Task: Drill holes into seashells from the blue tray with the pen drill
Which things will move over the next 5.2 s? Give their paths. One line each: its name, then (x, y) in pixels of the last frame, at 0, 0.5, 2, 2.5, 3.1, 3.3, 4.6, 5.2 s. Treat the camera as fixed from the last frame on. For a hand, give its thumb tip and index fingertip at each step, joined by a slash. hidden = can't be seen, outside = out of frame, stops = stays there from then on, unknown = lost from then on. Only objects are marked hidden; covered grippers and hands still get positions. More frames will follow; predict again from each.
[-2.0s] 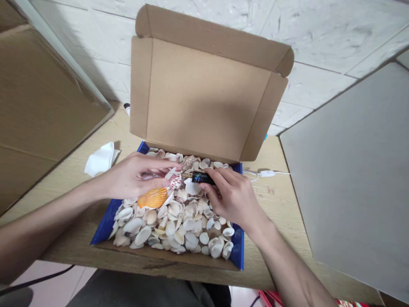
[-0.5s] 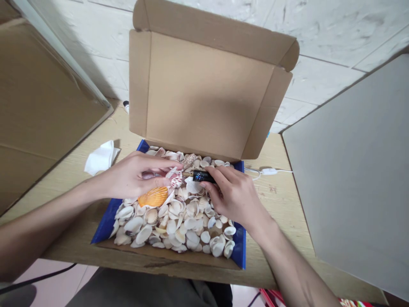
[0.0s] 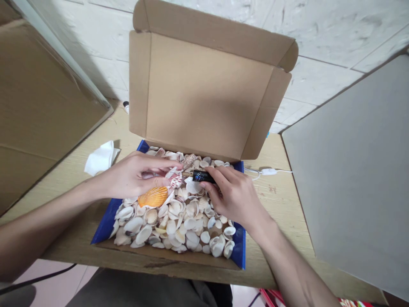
right hand: (204, 181)/(204, 173) (203, 181)/(204, 171) (207, 180)/(204, 165) (204, 182)/(205, 169) (208, 179)/(205, 164) stops

